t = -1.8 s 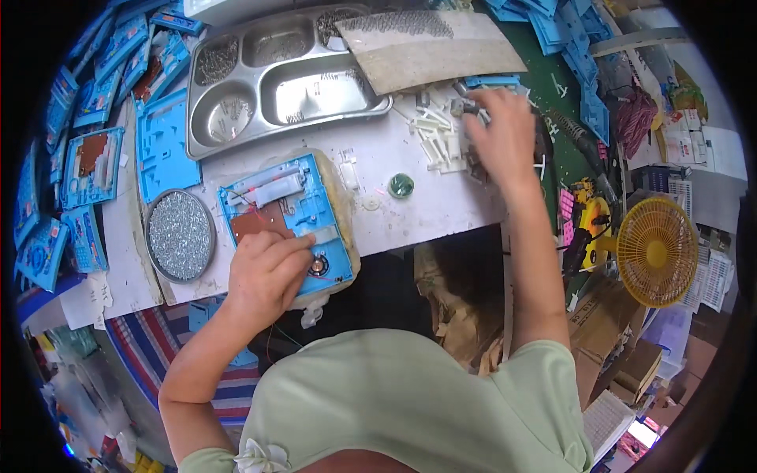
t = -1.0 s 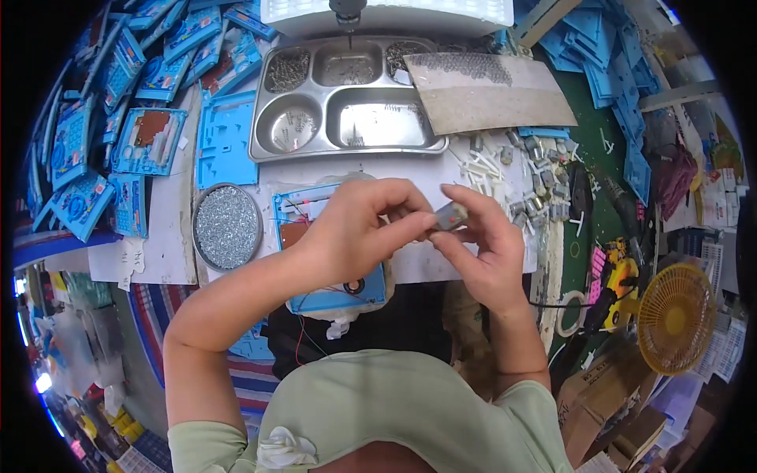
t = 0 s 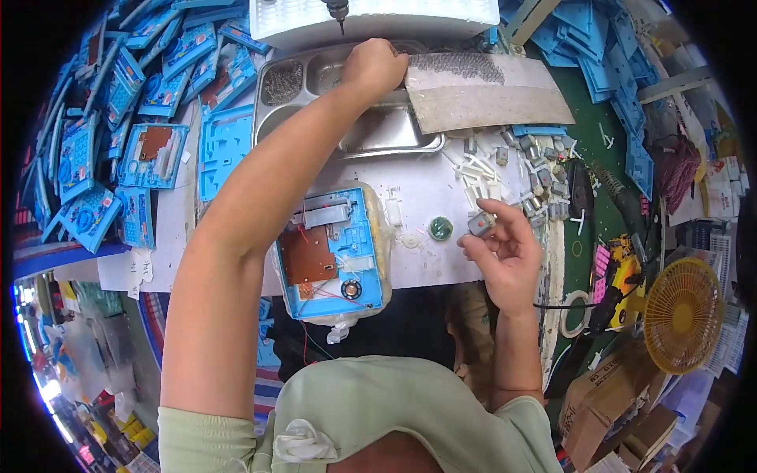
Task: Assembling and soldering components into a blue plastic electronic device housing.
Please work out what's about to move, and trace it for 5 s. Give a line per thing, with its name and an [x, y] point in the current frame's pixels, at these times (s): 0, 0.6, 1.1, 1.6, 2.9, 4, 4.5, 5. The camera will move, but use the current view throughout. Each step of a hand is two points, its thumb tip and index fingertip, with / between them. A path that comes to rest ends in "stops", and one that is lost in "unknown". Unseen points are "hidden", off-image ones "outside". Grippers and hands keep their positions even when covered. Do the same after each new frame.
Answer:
small grey solenoid module: [479, 223] [483, 216] [450, 221] [380, 275] [358, 301] [367, 231] hidden hidden
left hand: [403, 60]/[396, 67] [429, 73]/[422, 68] [335, 298]/[339, 291] [359, 298]/[350, 275] [344, 303]/[337, 296] [294, 238]/[283, 216] [301, 228]/[297, 221] [302, 225]/[297, 218]
right hand: [462, 243]/[474, 204] [479, 234]/[485, 203] [456, 233]/[443, 208] [379, 294]/[367, 256] [371, 309]/[355, 298] [376, 240]/[371, 224] [317, 229]/[310, 215] [315, 227]/[311, 221]

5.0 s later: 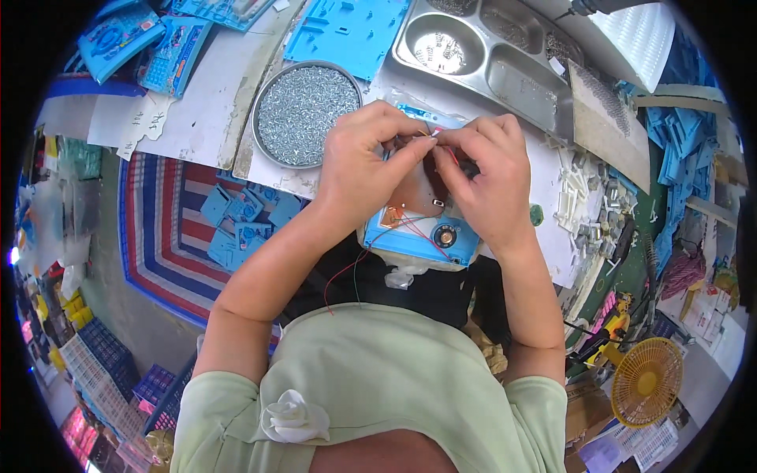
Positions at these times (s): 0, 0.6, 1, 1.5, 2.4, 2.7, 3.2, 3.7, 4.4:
black-handled soldering iron: hidden hidden hidden hidden hidden hidden hidden [654, 272] [541, 260]
thin coloured lead wires: [431, 136] [434, 147] [471, 163] [464, 163] [487, 174] [485, 180] [481, 175] hidden hidden
left hand: [427, 143]/[424, 133] [439, 196]/[448, 184] [452, 173]/[452, 164] [442, 166]/[444, 160] [468, 175]/[480, 166] [467, 179]/[478, 172] [468, 176]/[477, 168] [462, 182]/[477, 176] [455, 193]/[472, 183]
right hand: [439, 152]/[441, 145] [442, 149]/[445, 141] [483, 186]/[489, 167] [474, 177]/[483, 173] [479, 182]/[494, 180] [480, 185]/[495, 185] [529, 215]/[541, 209] [655, 292]/[651, 287] [515, 282]/[533, 268]

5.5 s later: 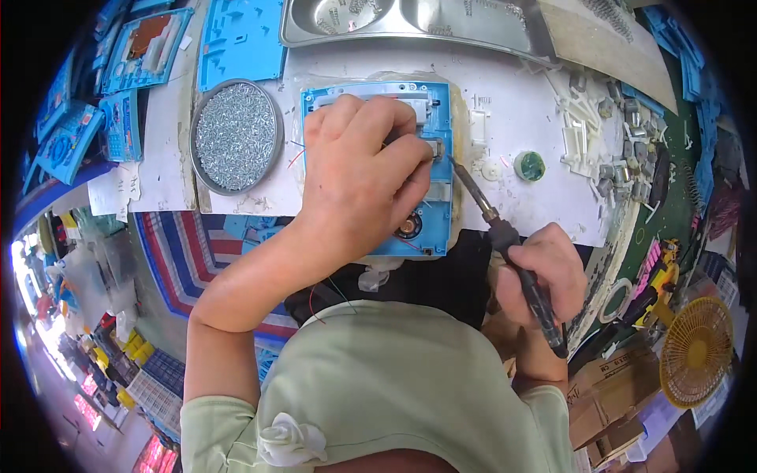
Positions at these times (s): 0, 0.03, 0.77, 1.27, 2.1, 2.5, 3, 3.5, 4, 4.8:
black-handled soldering iron: [506, 239] [507, 239] [502, 240] [504, 240] [516, 240] [515, 238] [513, 237] [513, 227] [510, 224] [499, 223]
thin coloured lead wires: hidden hidden hidden hidden hidden hidden [411, 147] [411, 142] [428, 141] hidden
left hand: [412, 167]/[423, 152] [413, 167]/[424, 152] [412, 167]/[422, 154] [413, 166]/[421, 155] [408, 168]/[421, 155] [411, 169]/[418, 158] [392, 148]/[402, 137] [382, 148]/[397, 134] [407, 155]/[422, 142] [408, 159]/[423, 143]
right hand: [497, 259]/[513, 246] [499, 259]/[515, 245] [494, 259]/[510, 245] [495, 258]/[511, 244] [507, 259]/[524, 245] [506, 259]/[522, 244] [504, 254]/[523, 241] [503, 247]/[524, 233] [501, 246]/[521, 231] [492, 243]/[506, 229]

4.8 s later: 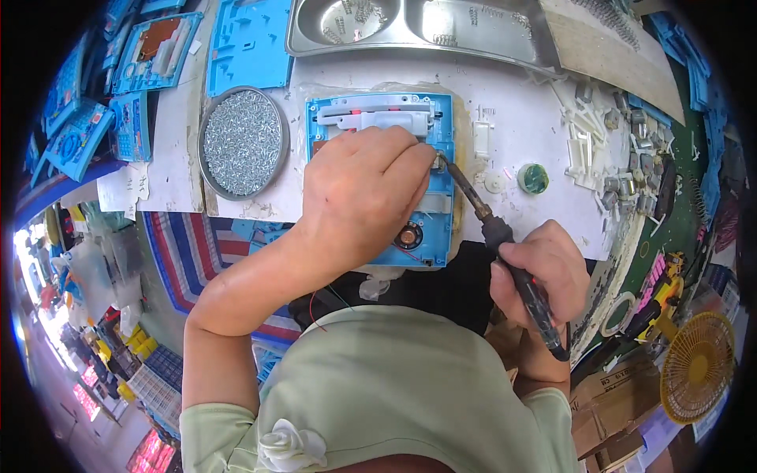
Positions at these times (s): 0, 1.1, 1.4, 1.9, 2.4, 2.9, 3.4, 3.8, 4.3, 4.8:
black-handled soldering iron: [499, 236] [513, 237] [516, 237] [515, 238] [523, 231] [511, 201] [420, 84] [427, 85] [427, 71] [411, 100]
thin coloured lead wires: hidden hidden hidden hidden [362, 155] [406, 155] [397, 141] [397, 139] [396, 139] [390, 138]
left hand: [412, 170]/[425, 154] [413, 173]/[431, 154] [410, 173]/[429, 153] [413, 174]/[433, 149] [339, 164]/[343, 143] [386, 166]/[394, 150] [389, 150]/[384, 129] [394, 153]/[397, 138] [385, 156]/[387, 146] [378, 154]/[372, 147]

